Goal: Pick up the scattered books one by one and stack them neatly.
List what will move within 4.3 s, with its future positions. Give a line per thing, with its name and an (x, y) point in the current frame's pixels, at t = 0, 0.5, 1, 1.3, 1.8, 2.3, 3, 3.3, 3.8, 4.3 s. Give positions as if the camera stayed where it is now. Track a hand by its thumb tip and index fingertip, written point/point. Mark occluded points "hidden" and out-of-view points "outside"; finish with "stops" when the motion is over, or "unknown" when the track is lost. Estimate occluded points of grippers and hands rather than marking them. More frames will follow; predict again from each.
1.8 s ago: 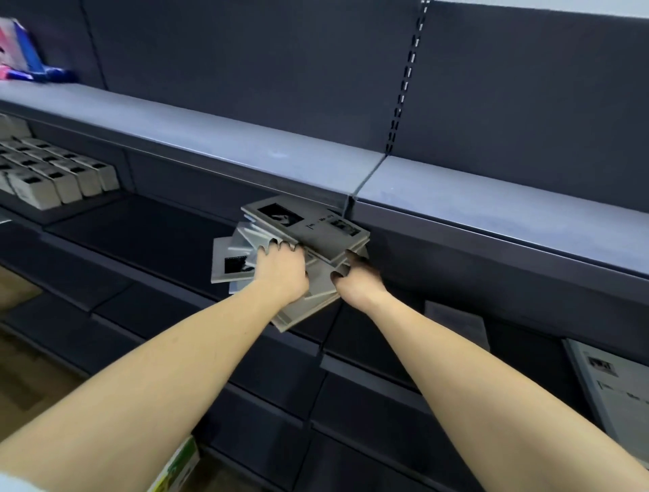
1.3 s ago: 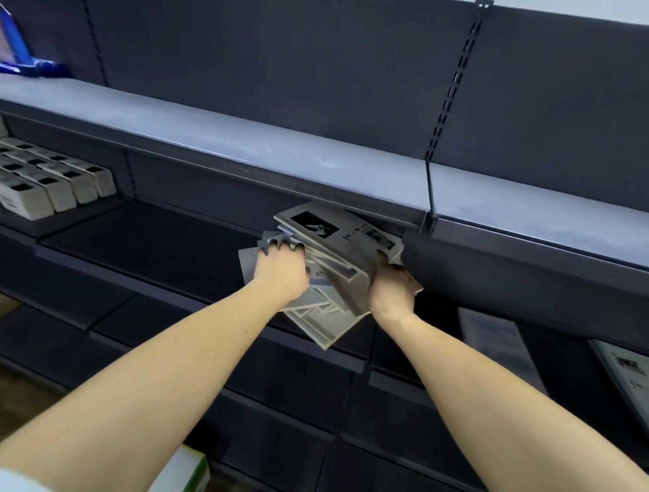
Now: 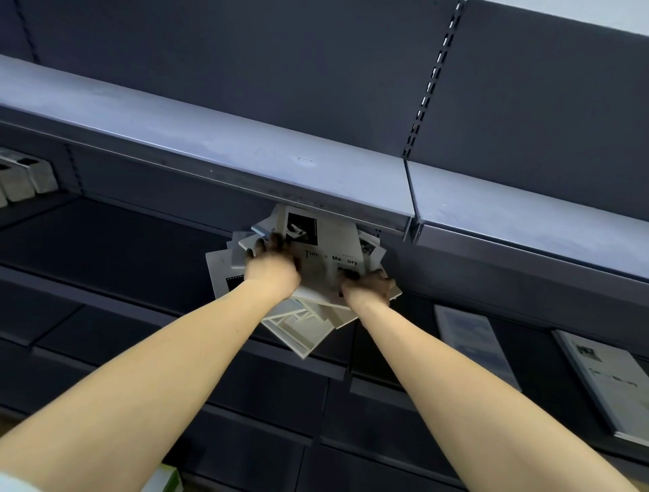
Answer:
gray Time Memory book with cream spine: (322, 256) (341, 265) (432, 300) (499, 340) (635, 435) outside outside (638, 400) (621, 395) (605, 377)
left hand: (292, 258)/(284, 238) (293, 263)/(295, 234) (372, 284)/(363, 272) (444, 318)/(434, 300) (579, 398)/(553, 368) (639, 439)/(611, 409) (604, 388)/(584, 361) (601, 382)/(572, 361) (610, 388)/(584, 381) (626, 395)/(595, 382)
right hand: (340, 274)/(369, 274) (380, 283)/(385, 285) (481, 334)/(479, 326) (571, 372)/(557, 365) outside outside outside outside outside outside

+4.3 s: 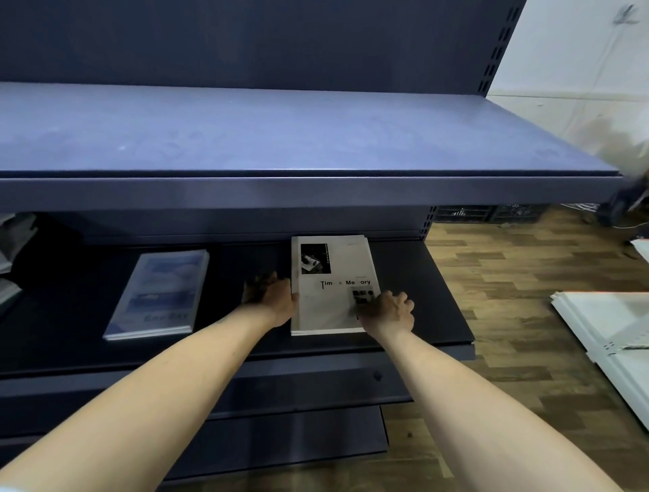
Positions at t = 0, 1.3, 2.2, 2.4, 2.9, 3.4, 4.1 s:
left hand: (296, 291)/(284, 286) outside outside outside outside outside outside
right hand: (354, 305)/(384, 298) (11, 348)/(50, 311) outside outside outside outside outside

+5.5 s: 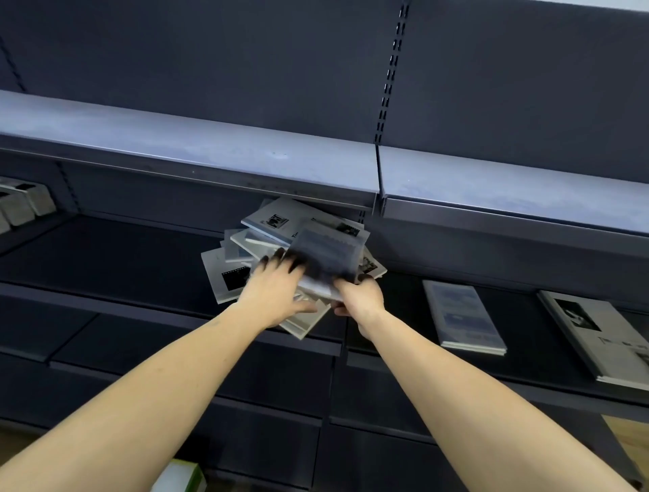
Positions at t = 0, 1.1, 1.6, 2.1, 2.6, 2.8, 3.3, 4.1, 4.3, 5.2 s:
small blue book with frosted cover: (324, 260) (444, 291) (484, 318) (473, 315) (467, 311) stops
gray Time Memory book with blue spine: (296, 223) (296, 223) (296, 223) (296, 223) (296, 223) (296, 223) (296, 223) (301, 234) (299, 236) (319, 254)
left hand: (318, 302)/(307, 257) (376, 293)/(382, 256) (434, 318)/(432, 284) (441, 332)/(432, 303) (434, 321)/(425, 297) (425, 303)/(420, 278) (368, 271)/(361, 242) (284, 253)/(276, 233) (273, 252)/(268, 238) (282, 258)/(282, 240)
right hand: (335, 279)/(342, 280) (476, 324)/(483, 310) (505, 341)/(506, 330) (480, 328)/(494, 323) (479, 326)/(490, 319) (466, 310)/(476, 298) (390, 271)/(399, 253) (316, 267)/(318, 259) (294, 267)/(296, 260) (333, 265)/(354, 267)

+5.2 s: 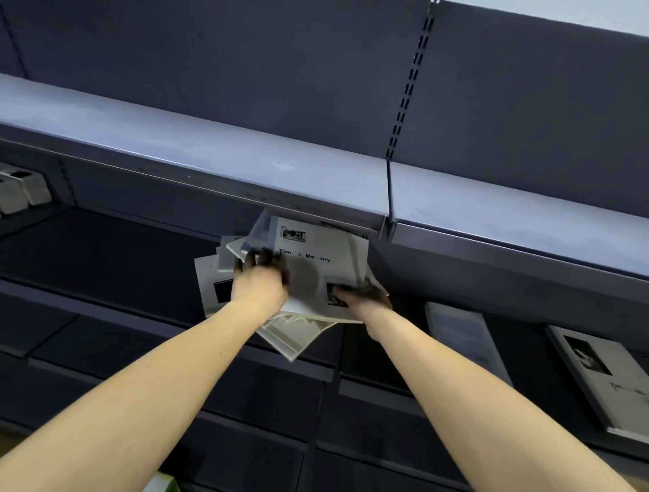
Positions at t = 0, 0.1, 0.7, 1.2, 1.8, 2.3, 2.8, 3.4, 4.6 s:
gray Time Memory book with blue spine: (317, 269) (322, 271) (370, 288) (429, 322) (573, 437) outside (645, 417) (622, 390) (600, 372)
left hand: (278, 274)/(279, 253) (282, 272)/(282, 253) (309, 279)/(310, 257) (374, 314)/(361, 304) (509, 423)/(487, 391) (595, 453)/(574, 421) (597, 403)/(581, 377) (602, 387)/(580, 369) (610, 401)/(585, 376)
right hand: (331, 285)/(354, 287) (340, 288)/(358, 290) (411, 306)/(408, 307) (489, 351)/(483, 346) outside outside outside outside (647, 397)/(635, 374)

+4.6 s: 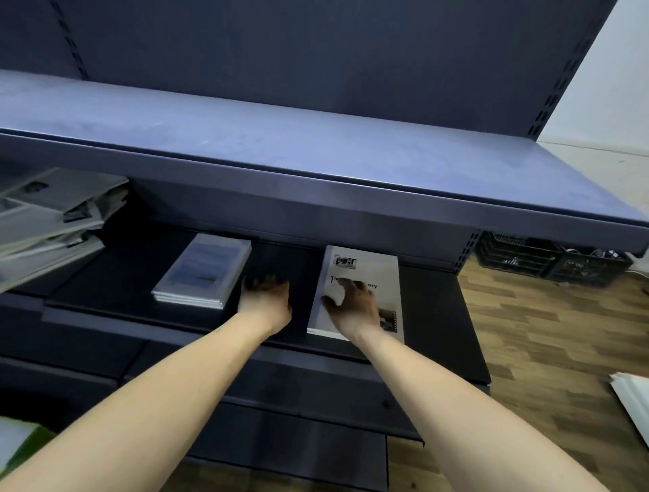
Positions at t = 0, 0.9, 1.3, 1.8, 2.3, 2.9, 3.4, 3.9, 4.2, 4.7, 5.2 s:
small blue book with seascape picture: (5, 173) (5, 173) (5, 173) (5, 173) outside (15, 177) (9, 181) outside (10, 202) (82, 219) (165, 242)
left hand: (288, 301)/(287, 283) (31, 302)/(32, 281) outside outside outside outside outside outside outside outside/(6, 210) (80, 265)/(102, 233)
right hand: (323, 294)/(338, 276) (73, 282)/(100, 258) outside/(16, 265) outside outside/(31, 194) outside/(34, 192) outside/(25, 213) outside outside/(15, 224) (76, 245)/(95, 241) (170, 275)/(178, 265)

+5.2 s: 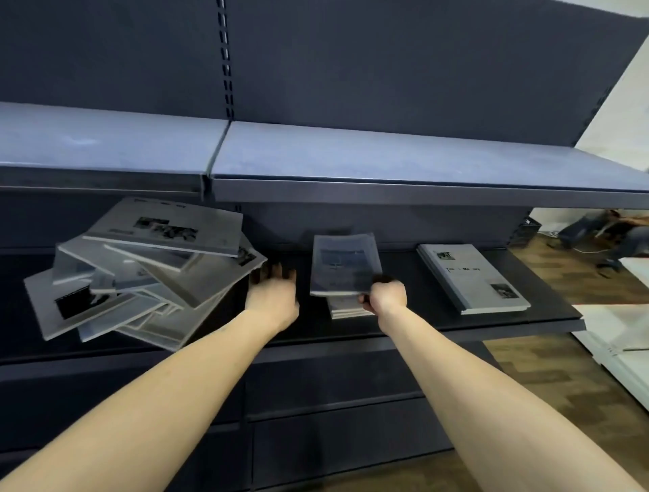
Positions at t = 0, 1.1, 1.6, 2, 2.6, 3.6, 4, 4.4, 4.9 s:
small blue book with seascape picture: (346, 264) (351, 276) stops
gray book with photo collage cover: (167, 226) (167, 226) (167, 226) (167, 226) (169, 230) (145, 243) (154, 254) (154, 256) (205, 246)
left hand: (292, 300)/(291, 266) (322, 303)/(314, 283) (285, 275)/(278, 243) (224, 264)/(200, 230) (139, 269)/(117, 242) (100, 266)/(84, 248) (94, 272)/(82, 248) (89, 278)/(75, 247) (124, 268)/(111, 245)
right hand: (380, 290)/(372, 281) (368, 292)/(389, 284) (316, 263)/(323, 255) (249, 251)/(250, 236) (191, 264)/(218, 252) (171, 252)/(200, 233) (184, 249)/(206, 254) (190, 260)/(192, 266) (236, 256)/(239, 258)

